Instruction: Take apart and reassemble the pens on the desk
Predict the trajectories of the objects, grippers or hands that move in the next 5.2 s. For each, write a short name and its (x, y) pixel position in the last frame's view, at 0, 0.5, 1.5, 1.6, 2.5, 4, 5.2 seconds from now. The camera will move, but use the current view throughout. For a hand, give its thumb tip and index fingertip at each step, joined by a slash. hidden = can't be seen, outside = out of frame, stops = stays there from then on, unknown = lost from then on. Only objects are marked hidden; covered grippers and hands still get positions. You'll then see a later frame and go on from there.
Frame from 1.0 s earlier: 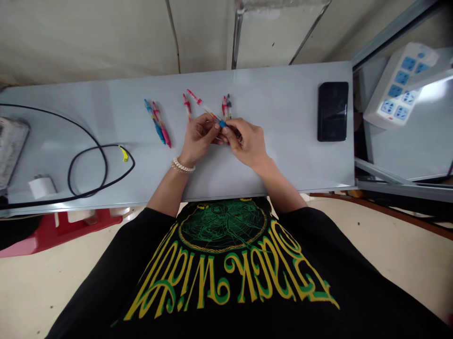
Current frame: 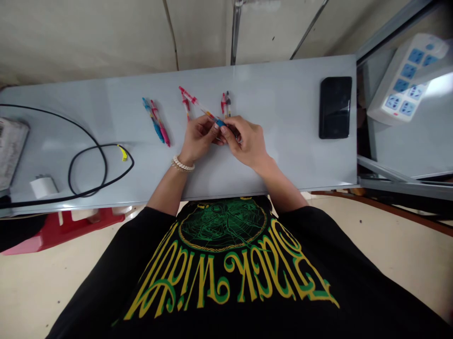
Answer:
pink-topped pen with blue grip: (208, 113) (209, 113) (204, 119) (203, 119) (190, 112) (193, 114) (172, 125)
left hand: (222, 124)/(220, 128) (224, 123)/(220, 124) (221, 123)/(221, 123) (221, 123)/(220, 122) (226, 118)/(227, 120) (164, 85)/(189, 124) (147, 84)/(172, 119)
right hand: (221, 130)/(216, 124) (221, 130)/(215, 124) (224, 128)/(216, 124) (224, 127)/(217, 125) (226, 121)/(222, 126) (216, 137)/(220, 138) (237, 120)/(243, 136)

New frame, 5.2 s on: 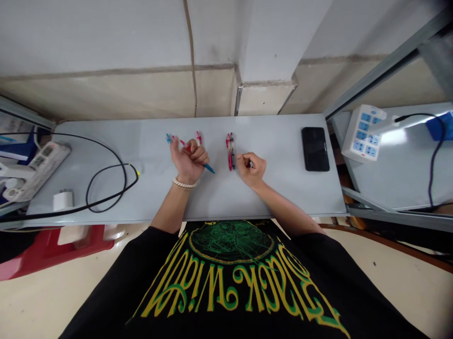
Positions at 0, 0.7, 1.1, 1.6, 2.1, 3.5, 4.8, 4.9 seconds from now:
pink-topped pen with blue grip: (197, 156) (185, 149) (191, 151) (188, 150) (191, 155) stops
red pen: (229, 153) (229, 153) (229, 153) (230, 152) (231, 151) (221, 146) stops
left hand: (177, 127)/(189, 150) (189, 153)/(189, 150) (194, 152)/(193, 151) (195, 150)/(194, 150) (197, 160)/(205, 155) (217, 140)/(217, 142) (223, 145)/(216, 147) (223, 146)/(216, 147)
right hand: (238, 154)/(243, 166) (239, 154)/(242, 165) (229, 160)/(230, 161) (228, 161)/(228, 162) (230, 163)/(225, 161) (231, 158)/(232, 156) (234, 154)/(231, 153) (231, 158)/(231, 158)

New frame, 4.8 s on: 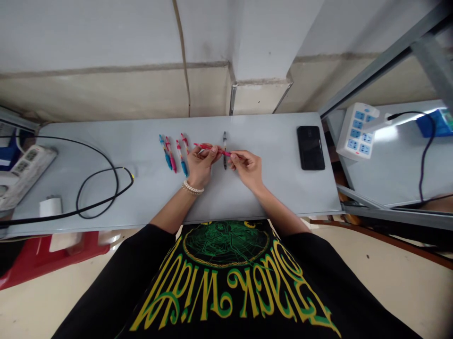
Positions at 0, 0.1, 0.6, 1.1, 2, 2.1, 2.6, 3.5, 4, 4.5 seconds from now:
red pen: (215, 150) (216, 150) (217, 145) (217, 148) (222, 153) (221, 152) (220, 152) (219, 151) (219, 154) (203, 161)
left hand: (218, 146)/(211, 148) (218, 147)/(211, 148) (202, 139)/(199, 142) (206, 140)/(203, 144) (220, 149)/(216, 149) (221, 150)/(215, 149) (218, 148)/(212, 148) (219, 148)/(213, 148) (221, 152)/(212, 145) (181, 136)/(192, 158)
right hand: (229, 155)/(226, 153) (226, 160)/(227, 158) (241, 148)/(241, 147) (239, 148)/(239, 151) (230, 158)/(225, 159) (230, 155)/(226, 157) (229, 157)/(228, 156) (230, 156)/(229, 160) (234, 152)/(235, 170) (229, 156)/(233, 167)

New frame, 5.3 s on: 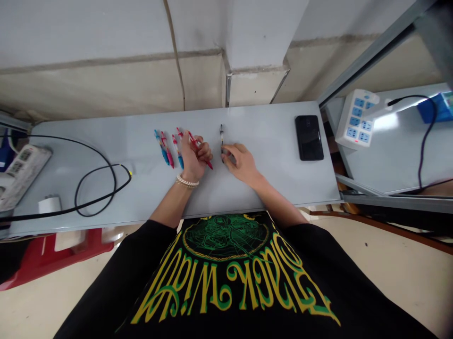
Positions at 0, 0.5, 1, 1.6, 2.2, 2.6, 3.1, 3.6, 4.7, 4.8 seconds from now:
red pen: (201, 151) (200, 141) (204, 140) stops
left hand: (186, 126)/(197, 143) (210, 145)/(207, 140) (211, 136)/(207, 133) (210, 136)/(205, 139) (210, 135)/(206, 140) (191, 128)/(193, 135) (195, 128)/(196, 135) (192, 128)/(196, 136) (212, 133)/(209, 141) (213, 134)/(209, 141)
right hand: (222, 155)/(219, 152) (227, 152)/(230, 151) (224, 150)/(221, 150) (226, 149)/(224, 147) (226, 150)/(225, 147) (239, 139)/(236, 142) (230, 149)/(233, 147) (231, 147)/(232, 148) (228, 151)/(225, 156) (229, 151)/(225, 156)

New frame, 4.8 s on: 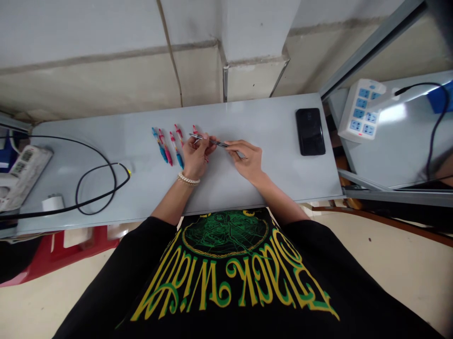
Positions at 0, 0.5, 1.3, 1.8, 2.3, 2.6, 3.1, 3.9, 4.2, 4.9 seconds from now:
right hand: (227, 147)/(223, 153) (230, 149)/(221, 151) (224, 149)/(221, 145) (222, 151)/(221, 146) (221, 152)/(221, 148) (221, 152)/(221, 149) stops

